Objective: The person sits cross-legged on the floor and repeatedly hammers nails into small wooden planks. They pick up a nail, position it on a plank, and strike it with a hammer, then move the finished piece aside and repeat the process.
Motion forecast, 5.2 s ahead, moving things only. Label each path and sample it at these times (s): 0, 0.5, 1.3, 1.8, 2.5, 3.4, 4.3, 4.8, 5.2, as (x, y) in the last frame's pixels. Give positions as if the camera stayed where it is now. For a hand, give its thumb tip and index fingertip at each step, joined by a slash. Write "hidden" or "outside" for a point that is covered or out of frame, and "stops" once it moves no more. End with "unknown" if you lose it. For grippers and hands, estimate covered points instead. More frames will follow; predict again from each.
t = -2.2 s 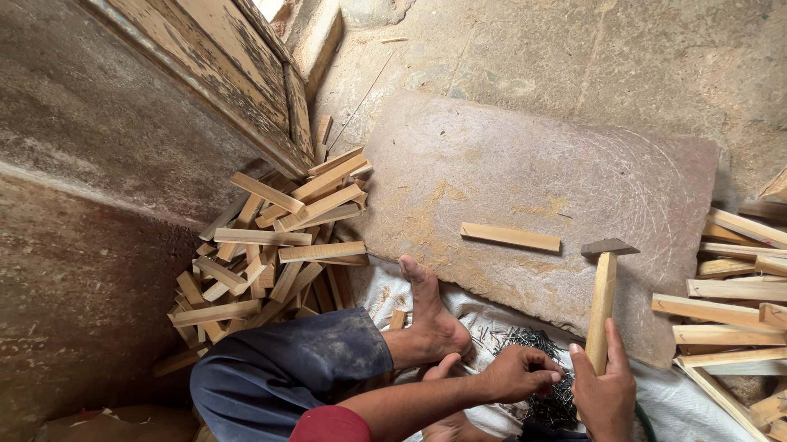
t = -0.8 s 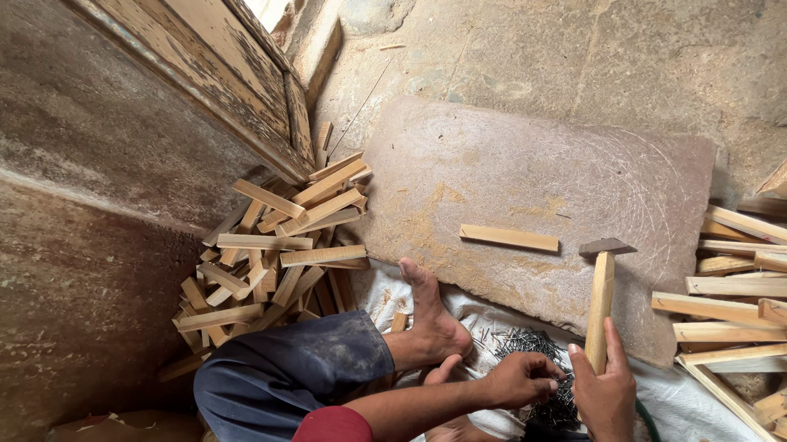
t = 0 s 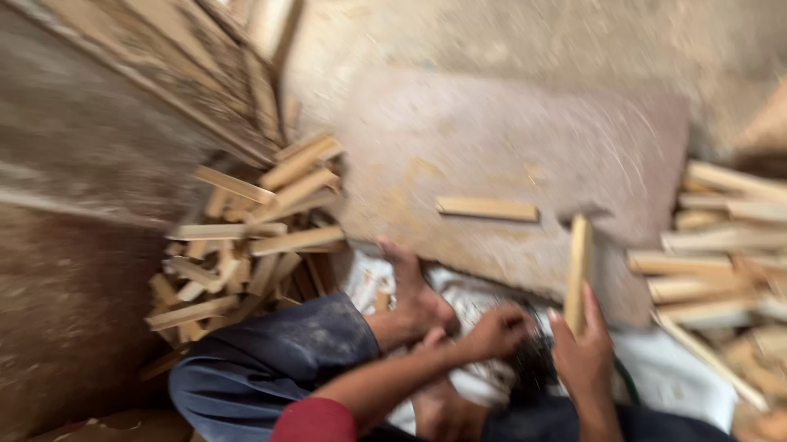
hammer with wooden handle: (577, 270) (576, 271) (578, 273) (571, 256) (596, 239) (566, 296) (588, 293) (585, 298) (583, 297)
pale whitish wooden plank: (296, 241) (296, 241) (296, 241) (296, 241) (296, 241) (296, 241) (296, 241) (377, 205) (507, 213)
small dark nail: (526, 282) (511, 217) (514, 220) (521, 219) (526, 217) hidden hidden hidden hidden
left hand: (531, 328)/(532, 323) (525, 213)/(529, 209) (529, 215)/(532, 213) (543, 222)/(534, 181) (543, 219)/(525, 171) (468, 215)/(489, 190) (344, 244)/(355, 228) (389, 197)/(395, 198) (514, 204)/(521, 202)
right hand: (552, 305)/(585, 275) (550, 320)/(588, 291) (550, 324)/(587, 297) (550, 320)/(582, 284) (565, 313)/(603, 283) (547, 324)/(574, 297) (574, 321)/(599, 292) (569, 322)/(596, 293) (567, 322)/(594, 297)

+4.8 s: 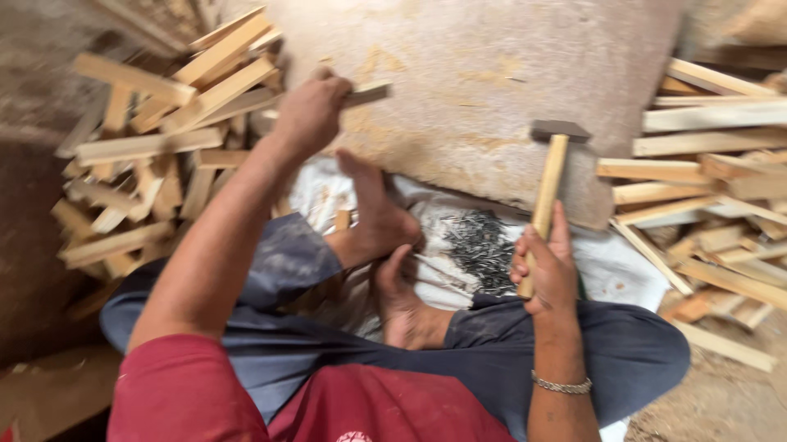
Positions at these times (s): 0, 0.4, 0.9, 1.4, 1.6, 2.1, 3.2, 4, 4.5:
hammer with wooden handle: (545, 205) (544, 205) (540, 181) (542, 190) (542, 192) (539, 197) (546, 162) (577, 163) (551, 191)
pale whitish wooden plank: (326, 106) (476, 115) (465, 107) (465, 107) (465, 107) (465, 107) (456, 106) stops
small dark nail: hidden hidden hidden hidden (473, 214) (485, 113) (491, 119) (495, 116) hidden
left hand: (339, 98)/(347, 99) (479, 108)/(486, 105) (482, 272)/(480, 267) (490, 240)/(489, 239) (473, 209)/(472, 199) (492, 107)/(497, 111) (511, 121)/(503, 69) (497, 120)/(494, 62) (494, 121)/(516, 75)
right hand: (528, 229)/(555, 200) (527, 230)/(553, 204) (512, 227)/(548, 196) (516, 228)/(552, 197) (515, 227)/(550, 197) (514, 231)/(549, 201) (518, 223)/(551, 190) (528, 223)/(562, 201) (526, 238)/(558, 208)

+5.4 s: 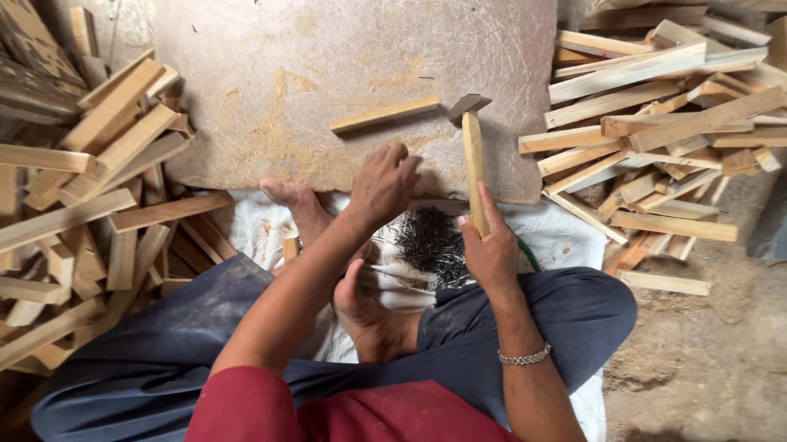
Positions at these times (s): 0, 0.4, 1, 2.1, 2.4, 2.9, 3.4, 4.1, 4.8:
hammer with wooden handle: (475, 169) (478, 166) (478, 166) (470, 170) (468, 170) (467, 172) (467, 173) (464, 156) (471, 140)
pale whitish wooden plank: (385, 115) (381, 99) (375, 130) stops
small dark nail: hidden hidden hidden (434, 236) (421, 208) (405, 125) (407, 128) stops
left hand: (418, 170)/(414, 153) (391, 105)/(385, 85) (444, 268)/(450, 241) (430, 238)/(437, 234) (421, 210)/(423, 208) (409, 117)/(410, 116) (417, 119)/(416, 119) (429, 126)/(405, 79) (407, 127)/(394, 74)

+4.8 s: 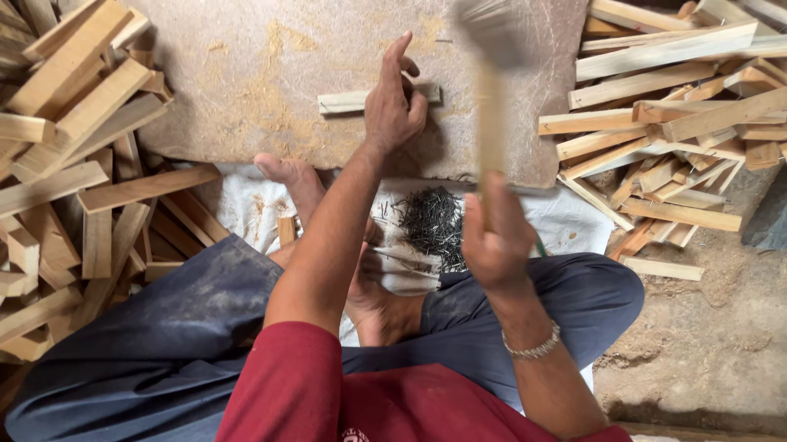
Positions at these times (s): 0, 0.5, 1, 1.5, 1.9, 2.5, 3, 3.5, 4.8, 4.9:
hammer with wooden handle: (491, 117) (481, 170) (468, 169) (477, 169) (488, 162) (484, 170) (486, 169) (466, 148) (480, 173) (481, 173)
pale whitish wooden plank: (378, 99) (376, 98) (620, 34) (657, 42) (690, 50) (745, 62) stops
reddish-brown wooden plank: (149, 187) (149, 187) (149, 187) (149, 187) (148, 178) (346, 87) (387, 94) (387, 94) (362, 100) (361, 102)
left hand: (410, 94)/(402, 32) (410, 91)/(400, 47) (557, 54)/(580, 25) (325, 135)/(319, 110) (170, 180)/(168, 175) (337, 94)/(335, 82) (418, 149)/(410, 128) (446, 236)/(451, 226) (411, 91)/(412, 89) (411, 90)/(411, 88)
right hand: (468, 194)/(488, 165) (465, 211)/(491, 172) (453, 205)/(469, 174) (470, 202)/(467, 198) (480, 195)/(474, 173) (481, 199)/(472, 179) (488, 192)/(474, 174) (452, 198)/(475, 165) (472, 201)/(474, 173) (475, 200)/(474, 175)

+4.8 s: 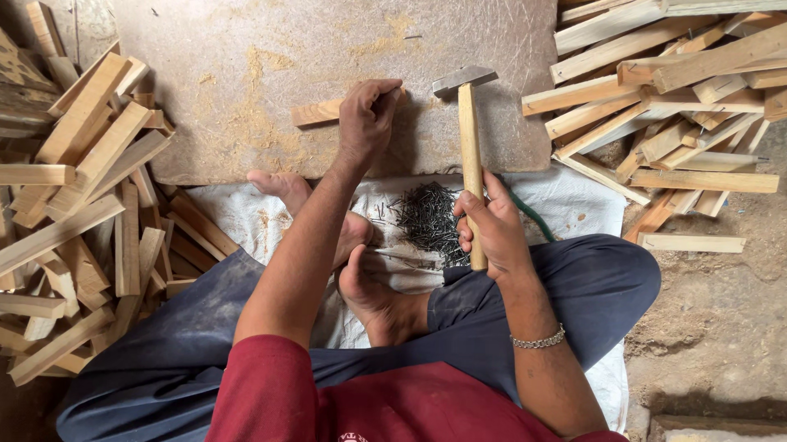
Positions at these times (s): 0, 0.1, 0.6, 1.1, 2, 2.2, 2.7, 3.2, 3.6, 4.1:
hammer with wooden handle: (471, 163) (472, 164) (468, 158) (443, 138) (469, 145) (467, 139) (469, 150) (478, 152) (471, 139) (465, 138)
reddish-brown wooden plank: (347, 108) (347, 110) (348, 109) (352, 106) (348, 103) (357, 95) (376, 77) (374, 94) (366, 101) (366, 101)
left hand: (396, 91)/(397, 89) (397, 90)/(397, 88) (408, 94)/(406, 85) (415, 96)/(381, 50) (405, 96)/(395, 43) (406, 61)/(406, 27) (323, 81)/(317, 88) (366, 105)/(367, 96) (440, 236)/(446, 220) (448, 234)/(446, 230)
right hand: (463, 194)/(467, 164) (467, 192)/(468, 166) (457, 199)/(481, 161) (446, 198)/(462, 153) (463, 196)/(484, 153) (462, 189)/(483, 147) (458, 194)/(479, 149) (463, 192)/(490, 148) (463, 187)/(487, 143) (458, 193)/(479, 154)

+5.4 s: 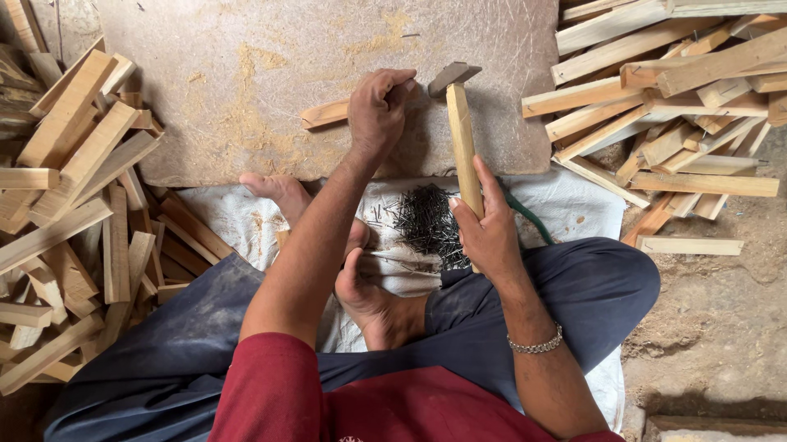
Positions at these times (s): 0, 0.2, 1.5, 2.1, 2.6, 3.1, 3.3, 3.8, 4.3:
hammer with wooden handle: (465, 153) (465, 154) (466, 123) (480, 169) (466, 172) (480, 152) (495, 141) (525, 95) (518, 77)
reddish-brown wooden plank: (357, 108) (358, 108) (365, 103) (360, 101) (427, 48) (753, 22) hidden hidden hidden
short tan wooden plank: (289, 243) (289, 243) (289, 243) (289, 243) (289, 243) (289, 243) (289, 243) (289, 243) (322, 227)
left hand: (409, 81)/(411, 78) (410, 82)/(413, 79) (408, 83)/(383, 30) (405, 81)/(390, 38) (406, 58)/(406, 24) (431, 138)/(447, 64) (212, 201)/(202, 173) (335, 284)/(298, 273) (329, 259)/(318, 249)
right hand: (454, 201)/(479, 159) (454, 202)/(478, 160) (463, 193)/(482, 148) (467, 202)/(493, 162) (458, 197)/(474, 161) (479, 184)/(475, 188) (498, 162)/(490, 162) (540, 139)/(520, 136) (533, 144)/(518, 144)

